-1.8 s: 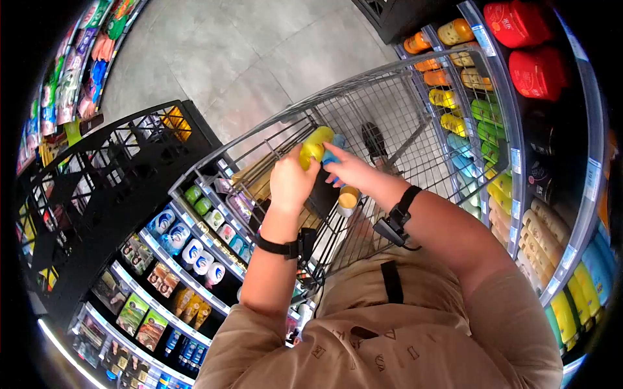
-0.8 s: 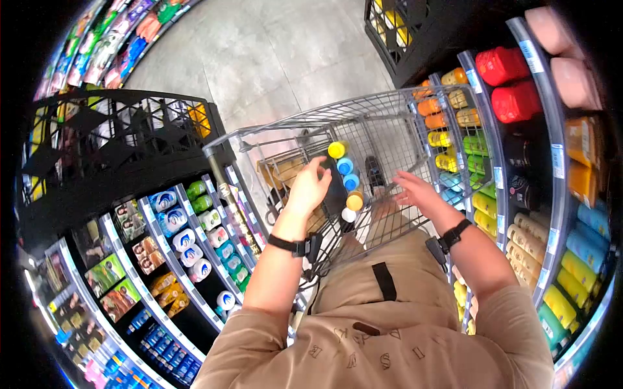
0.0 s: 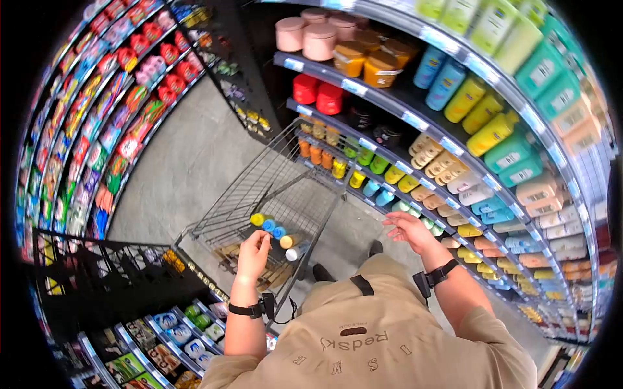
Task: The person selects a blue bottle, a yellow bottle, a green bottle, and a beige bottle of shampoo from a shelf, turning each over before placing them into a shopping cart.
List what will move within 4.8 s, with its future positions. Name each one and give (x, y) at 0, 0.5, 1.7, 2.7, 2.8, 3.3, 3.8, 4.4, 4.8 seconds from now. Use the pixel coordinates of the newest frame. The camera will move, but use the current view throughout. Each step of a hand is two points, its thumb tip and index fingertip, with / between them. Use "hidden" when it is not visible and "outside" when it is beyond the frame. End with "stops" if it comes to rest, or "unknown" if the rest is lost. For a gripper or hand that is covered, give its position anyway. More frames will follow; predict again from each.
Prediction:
yellow shampoo bottle: (492, 134) (492, 134) (491, 143) (481, 189) (473, 201) (422, 218) (312, 258) (268, 243) (256, 215)
left hand: (267, 234)/(270, 237) (412, 181)/(408, 177) (498, 126)/(496, 118) (505, 188)/(508, 169) (502, 202)/(503, 184) (449, 215)/(444, 195) (279, 270)/(267, 262) (231, 251)/(229, 246) (237, 209)/(233, 207)
right hand: (394, 219)/(387, 214) (477, 224)/(471, 215) (518, 169)/(521, 139) (487, 199)/(483, 169) (476, 215)/(465, 187) (436, 238)/(417, 217) (354, 268)/(334, 258) (280, 216)/(281, 232) (266, 198)/(270, 201)

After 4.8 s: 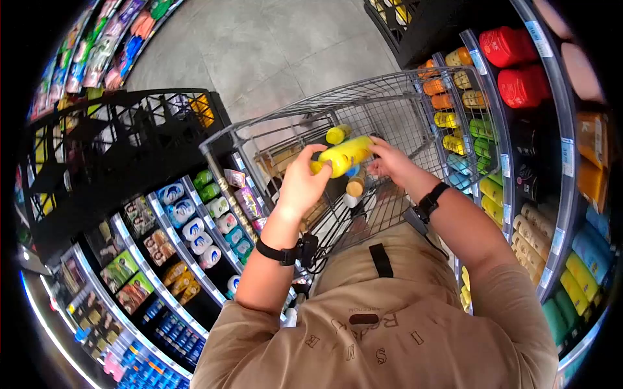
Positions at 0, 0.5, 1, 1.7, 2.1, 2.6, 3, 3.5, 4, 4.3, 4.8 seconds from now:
yellow shampoo bottle: (344, 157) (331, 120) (330, 119) (323, 122) stops
pale blue bottle with white cap: (351, 200) (351, 200) (351, 200) hidden hidden (352, 208) (334, 246) (388, 344) (508, 336) (526, 330) (576, 300)
left hand: (328, 162)/(322, 149) (326, 118)/(317, 115) (328, 117)/(317, 121) (359, 201)/(344, 195) (363, 203)/(352, 205) (351, 222)/(334, 221) (317, 258)/(308, 250) (394, 340)/(388, 322) (485, 339)/(496, 319) (507, 331)/(524, 315) (561, 290)/(584, 282)
right hand: (369, 143)/(368, 138) (360, 140)/(357, 135) (371, 158)/(370, 158) (365, 198)/(362, 189) (362, 200)/(357, 197) (364, 201)/(358, 196) (367, 243)/(360, 215) (389, 341)/(387, 315) (494, 335)/(495, 313) (512, 326)/(516, 307) (561, 285)/(572, 268)

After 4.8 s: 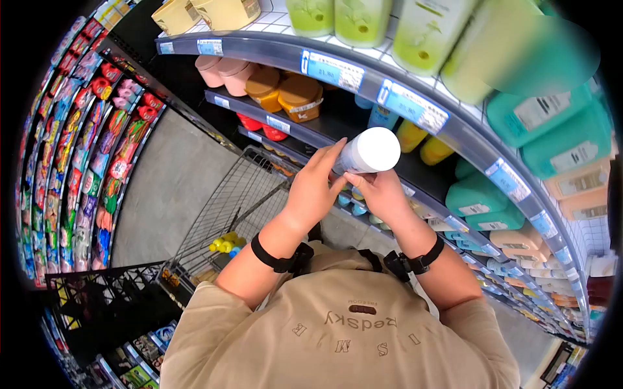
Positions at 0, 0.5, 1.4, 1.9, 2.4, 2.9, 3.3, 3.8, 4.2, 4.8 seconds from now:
pale blue bottle with white cap: (366, 154) (340, 109) (326, 101) (324, 102) (324, 102) (324, 102) (324, 102) (324, 102) (326, 101) (353, 115)
left hand: (345, 177)/(343, 139) (331, 130)/(326, 101) (257, 166)/(257, 151) (239, 277)/(234, 268) (234, 287)/(232, 278) (204, 317)/(202, 310) (210, 321)/(207, 314) (205, 304)/(203, 296) (216, 250)/(214, 241) (300, 103)/(295, 85)
right hand: (346, 175)/(358, 151) (332, 130)/(344, 121) (320, 127)/(332, 113) (331, 235)/(326, 230) (338, 262)/(336, 255) (290, 307)/(290, 296) (277, 305)/(277, 294) (292, 195)/(301, 185) (320, 121)/(344, 103) (339, 134)/(356, 124)

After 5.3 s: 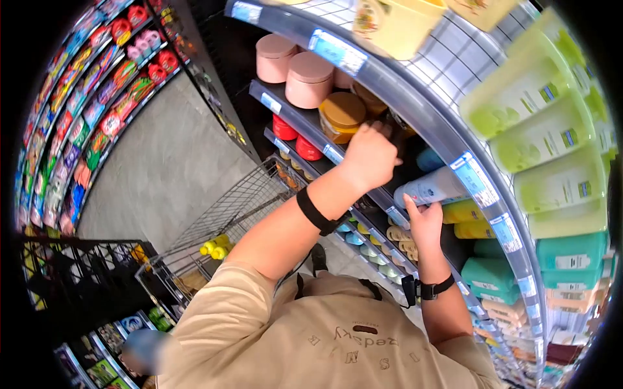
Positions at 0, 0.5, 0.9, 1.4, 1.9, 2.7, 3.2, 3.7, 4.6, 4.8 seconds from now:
pale blue bottle with white cap: (431, 188) (437, 187) (433, 189) (432, 189) (434, 186) (432, 187) (419, 170) (410, 163) (405, 167) (405, 167)
amber jar with brown lid: (386, 136) (374, 147) stops
left hand: (397, 158)/(399, 138) (390, 179)/(393, 155) (388, 180)/(393, 157) (379, 172)/(391, 153) (390, 189)/(394, 166) (382, 186)/(391, 164) (302, 227)/(312, 211) (240, 252)/(243, 239) (206, 341)/(206, 334) (208, 349)/(207, 341)
right hand: (403, 194)/(414, 189) (406, 197)/(416, 191) (407, 194)/(418, 194) (406, 193)/(417, 193) (406, 194)/(417, 193) (408, 192)/(418, 191) (392, 181)/(407, 170) (382, 178)/(396, 166) (260, 302)/(257, 298) (250, 305)/(248, 302)

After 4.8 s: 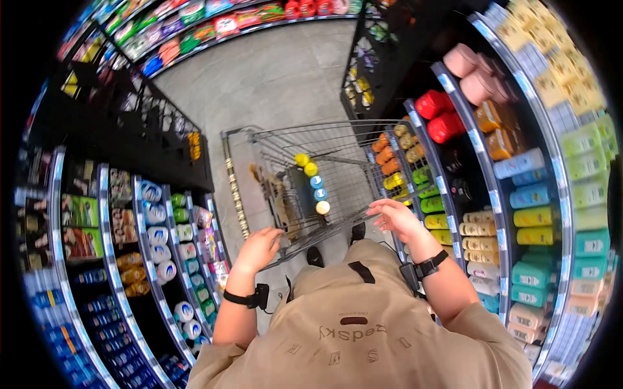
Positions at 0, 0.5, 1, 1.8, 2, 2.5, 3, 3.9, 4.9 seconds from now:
beige bottle with orange cap: (322, 207) (322, 207) (323, 206) (325, 208) (319, 207) (348, 232) (436, 237) (528, 254) (530, 193)
left hand: (277, 240)/(281, 231) (306, 221)/(307, 214) (329, 207)/(315, 210) (313, 204)/(305, 202) (295, 212)/(292, 206) (331, 187)/(325, 181) (437, 226)/(430, 200) (516, 240)/(532, 232) (513, 190)/(520, 179)
right hand: (378, 206)/(371, 204) (350, 197)/(345, 200) (328, 212)/(323, 208) (347, 195)/(348, 200) (345, 189)/(337, 204) (371, 262)/(356, 258) (430, 256)/(419, 249) (513, 245)/(526, 230) (512, 195)/(514, 196)

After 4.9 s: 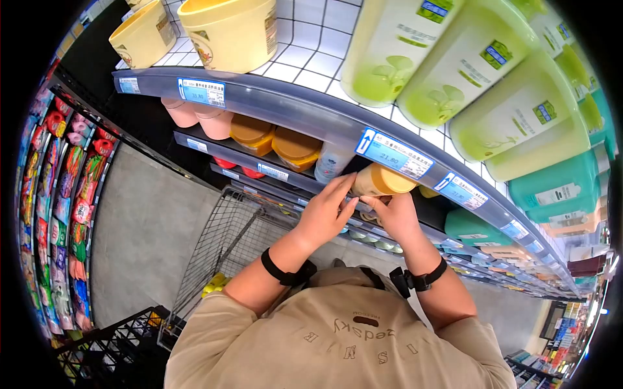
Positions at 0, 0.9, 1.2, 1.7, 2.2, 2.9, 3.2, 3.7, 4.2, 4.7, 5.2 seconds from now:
beige bottle with orange cap: (382, 182) (364, 168) stops
blue shampoo bottle with blue cap: (242, 302) (242, 302) (242, 302) (242, 302) (242, 302) (242, 302) (242, 302) (242, 300) (251, 302) (234, 355) (256, 359)
left hand: (355, 199)/(355, 169) (256, 256)/(256, 240) (249, 314)/(243, 304) (230, 350)/(221, 343) (219, 379)/(213, 373) (230, 374)/(225, 368) (227, 351)/(223, 346) (242, 299)/(238, 303) (245, 311)/(247, 310) (227, 364)/(215, 352) (268, 376)/(238, 355)
right hand: (362, 197)/(370, 185) (355, 183)/(362, 162) (361, 202)/(369, 171) (356, 277)/(349, 273) (294, 330)/(290, 325) (254, 342)/(252, 334) (238, 318)/(239, 312) (253, 303)/(252, 293) (262, 302)/(251, 287) (253, 357)/(236, 345) (261, 367)/(261, 359)

